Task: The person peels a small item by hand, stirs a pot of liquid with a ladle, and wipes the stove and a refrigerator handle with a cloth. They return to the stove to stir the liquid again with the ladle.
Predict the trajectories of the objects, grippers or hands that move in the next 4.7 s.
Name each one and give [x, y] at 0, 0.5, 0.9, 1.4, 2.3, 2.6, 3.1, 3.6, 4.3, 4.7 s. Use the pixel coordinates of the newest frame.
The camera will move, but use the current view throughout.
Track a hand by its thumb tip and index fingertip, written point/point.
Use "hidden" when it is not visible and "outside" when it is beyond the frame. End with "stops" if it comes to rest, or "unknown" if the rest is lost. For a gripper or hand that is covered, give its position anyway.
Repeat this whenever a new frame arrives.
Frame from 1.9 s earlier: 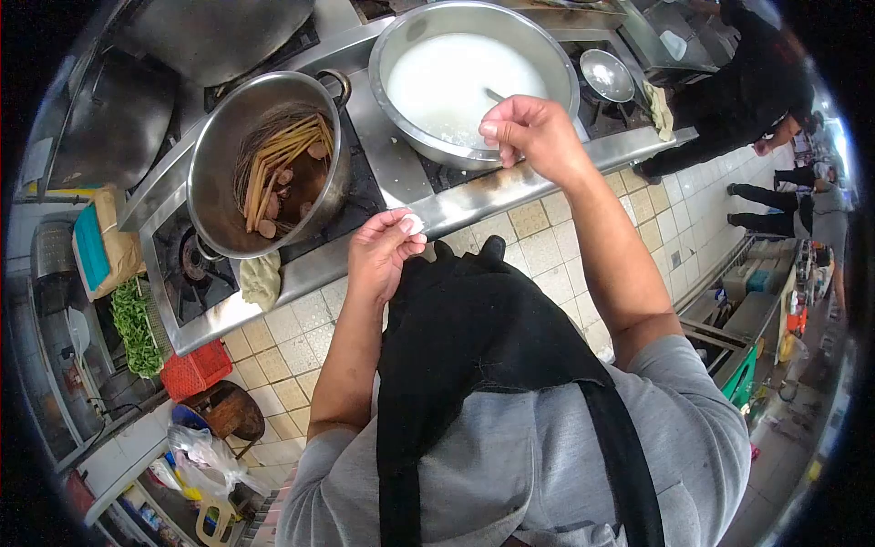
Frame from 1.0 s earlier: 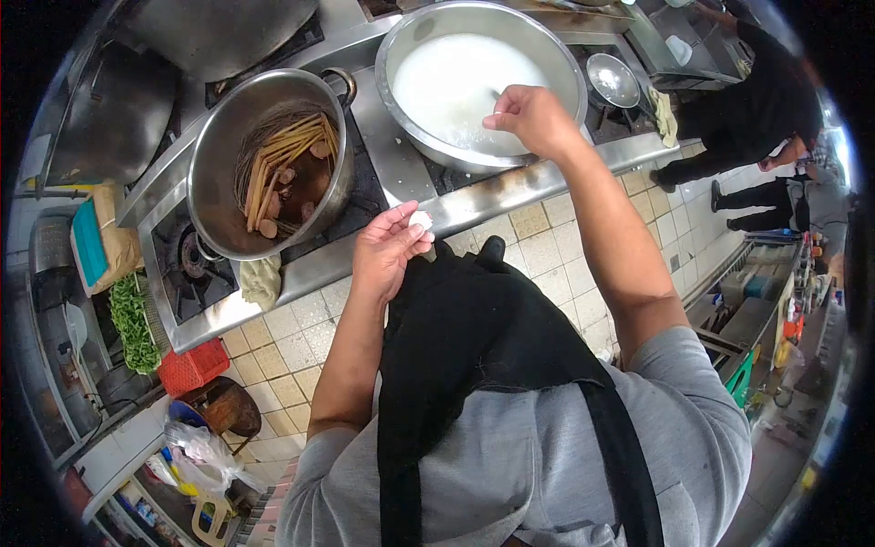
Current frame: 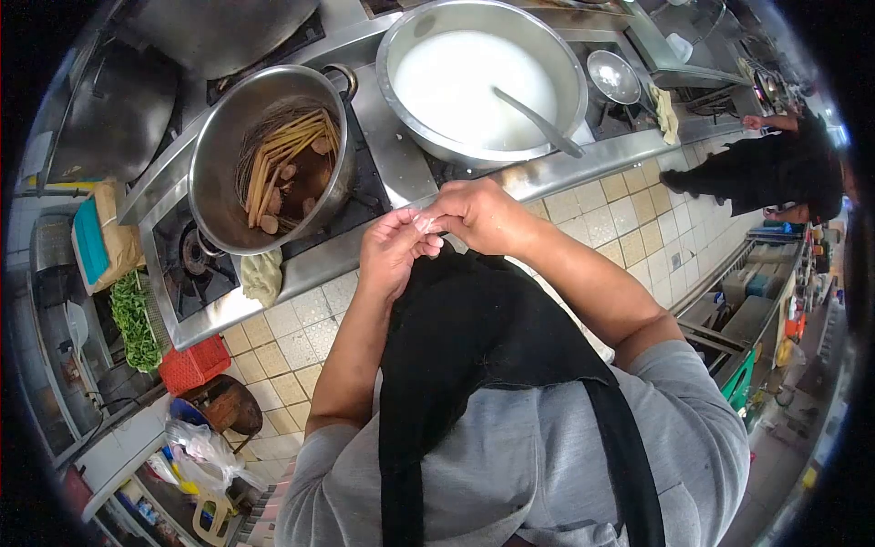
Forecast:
left hand: [420, 218]/[427, 212] [411, 220]/[416, 211] [407, 218]/[412, 210] [407, 216]/[413, 208] [410, 219]/[415, 206] [408, 213]/[409, 203] [413, 212]/[417, 208] [404, 215]/[408, 210] [405, 217]/[410, 211] [418, 209]/[424, 203]
right hand: [439, 224]/[424, 216] [490, 138]/[479, 137] [499, 116]/[487, 105] [501, 108]/[500, 110] [486, 109]/[488, 101] [459, 169]/[448, 145] [434, 218]/[425, 212] [483, 148]/[473, 144] [509, 121]/[510, 123] [450, 188]/[448, 190]

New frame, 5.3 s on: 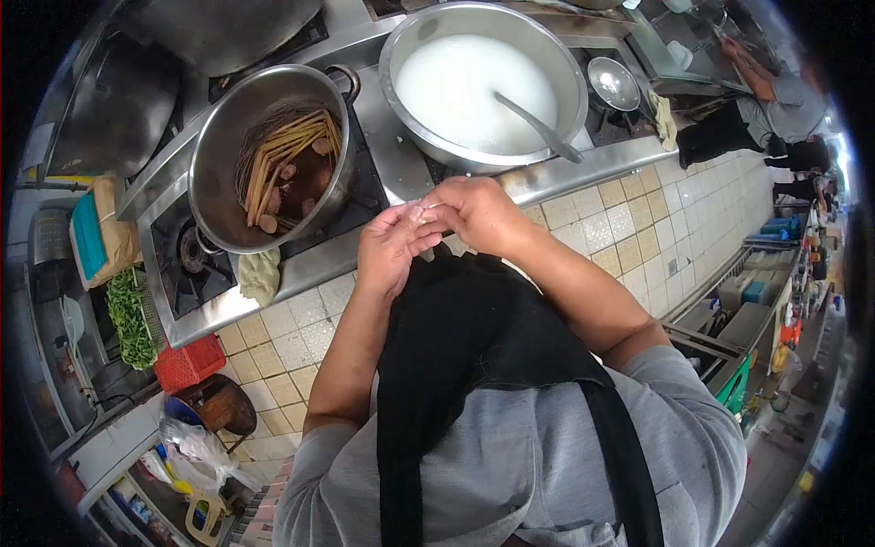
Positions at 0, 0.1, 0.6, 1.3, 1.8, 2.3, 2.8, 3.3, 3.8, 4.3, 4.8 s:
small white lump: [418, 213] [414, 212] [425, 215] [405, 218] [396, 225] [396, 225] [396, 225] [395, 226] [392, 230] [395, 231] [402, 230]
left hand: [414, 209]/[424, 205] [408, 208]/[418, 203] [422, 212]/[429, 202] [401, 210]/[408, 205] [394, 215]/[398, 209] [393, 216]/[399, 210] [394, 214]/[399, 209] [391, 214]/[399, 207] [382, 210]/[398, 219] [400, 216]/[407, 221] [406, 228]/[417, 228]
right hand: [434, 210]/[433, 205] [442, 196]/[441, 195] [443, 203]/[442, 210] [459, 176]/[458, 200] [458, 198]/[450, 202] [462, 189]/[451, 193] [457, 198]/[450, 201] [470, 189]/[457, 181] [481, 177]/[473, 184] [503, 138]/[494, 133] [492, 117]/[490, 110]

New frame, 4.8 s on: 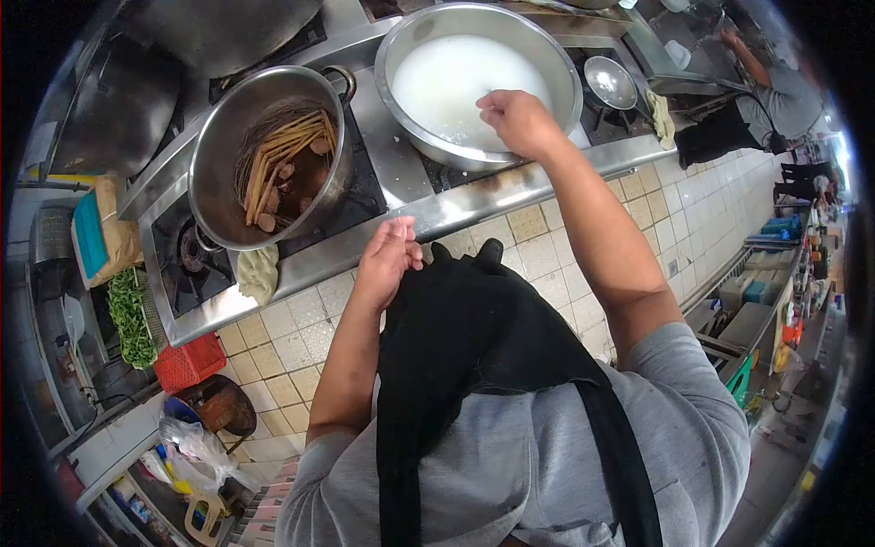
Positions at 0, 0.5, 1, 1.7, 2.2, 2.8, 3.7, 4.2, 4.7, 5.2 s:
small white lump: [397, 227] [403, 226] [420, 211] [407, 222] [408, 221] [407, 218] [412, 213] [413, 210] [396, 210] [401, 214]
left hand: [401, 225]/[412, 226] [405, 223]/[409, 221] [415, 215]/[421, 207] [404, 219]/[407, 215] [405, 222]/[406, 215] [403, 219]/[404, 211] [408, 213]/[407, 207] [406, 208]/[409, 206] [391, 211]/[396, 204] [395, 213]/[402, 203]
right hand: [486, 116]/[484, 108] [446, 193]/[430, 168] [438, 218]/[427, 205] [444, 203]/[437, 197] [469, 168]/[457, 161] [482, 140]/[485, 140] [437, 204]/[422, 183] [435, 202]/[426, 193] [483, 134]/[477, 136] [492, 115]/[489, 116]

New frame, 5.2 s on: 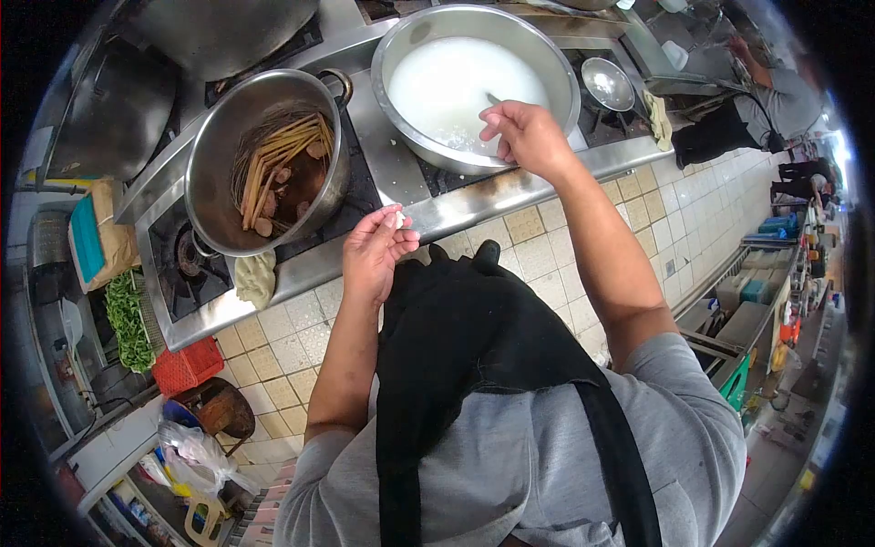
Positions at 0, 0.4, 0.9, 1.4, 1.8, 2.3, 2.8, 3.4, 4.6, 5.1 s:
long-handled metal ladle: [494, 98] [494, 98] [494, 98] [494, 98] [494, 98] [494, 98] [494, 98] [494, 98] [517, 114] [532, 99]
left hand: [392, 218]/[399, 208] [401, 222]/[406, 216] [408, 215]/[411, 211] [404, 219]/[411, 215] [397, 218]/[404, 216] [392, 215]/[402, 204] [396, 219]/[401, 208] [398, 218]/[403, 220] [408, 174]/[403, 151] [275, 270]/[255, 260]
right hand: [489, 119]/[486, 120] [486, 117]/[484, 110] [425, 227]/[414, 211] [423, 225]/[412, 214] [432, 207]/[426, 200] [452, 187]/[438, 181] [452, 185]/[446, 184] [464, 180]/[459, 178] [540, 135]/[550, 121] [591, 119]/[592, 111]

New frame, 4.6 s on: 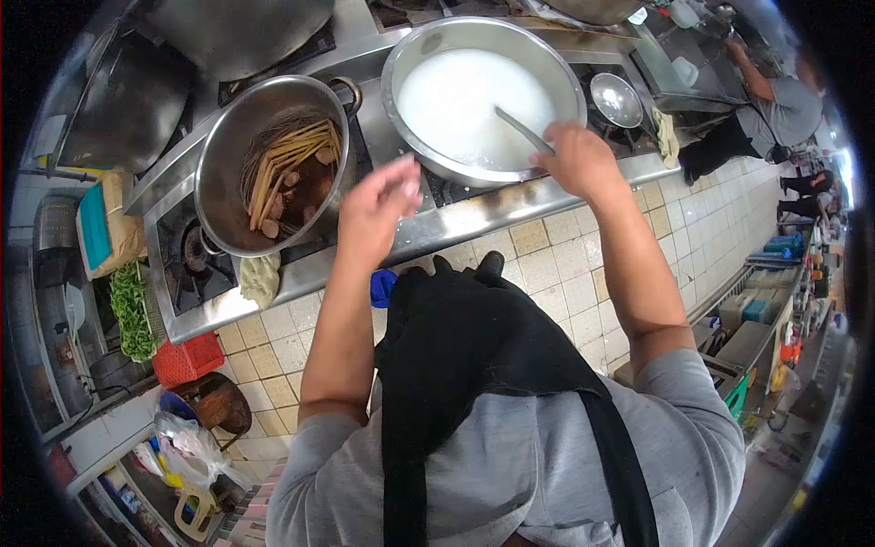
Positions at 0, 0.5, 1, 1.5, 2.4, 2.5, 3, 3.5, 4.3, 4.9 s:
long-handled metal ladle: [522, 129] [538, 114] [534, 127] [565, 135] [631, 168] [599, 167] [535, 108] [570, 152] [550, 106] [530, 163]
crumpled pale yellow cloth: [260, 278] [259, 272] [382, 146] [524, 228] [559, 254] [482, 247] [352, 262] [308, 264] stops
left hand: [412, 185]/[409, 162] [280, 270]/[261, 259] [401, 161]/[398, 136] [500, 233]/[499, 217] [523, 251]/[524, 236] [449, 250]/[439, 233] [347, 269]/[330, 257] [314, 274]/[297, 264] stops
right hand: [544, 150]/[555, 137] [596, 136]/[597, 127] [598, 170]/[599, 155] [617, 170]/[613, 149] [682, 175]/[670, 161] [648, 167]/[629, 160] [584, 129]/[571, 121] [638, 162]/[624, 146] [594, 138]/[584, 126] [600, 183]/[583, 172]

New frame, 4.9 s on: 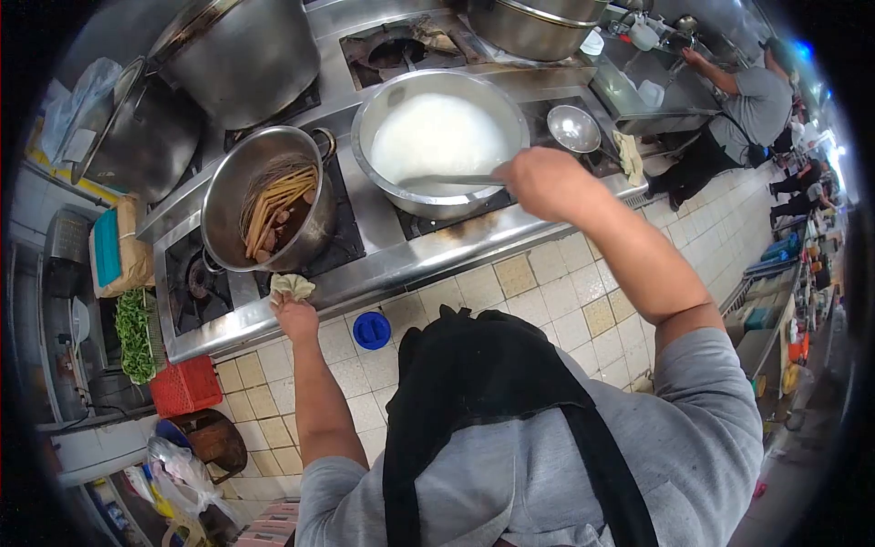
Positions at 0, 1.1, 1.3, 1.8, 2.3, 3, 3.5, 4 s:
long-handled metal ladle: [458, 179] [446, 167] [458, 139] [456, 166] [483, 180] [478, 131] [484, 183] [522, 171]
right hand: [525, 188]/[511, 182] [507, 183]/[496, 173] [499, 166]/[497, 160] [496, 179]/[489, 168] [552, 178]/[532, 169] [524, 151]/[514, 145] [534, 183]/[522, 183] [595, 172]/[578, 159]

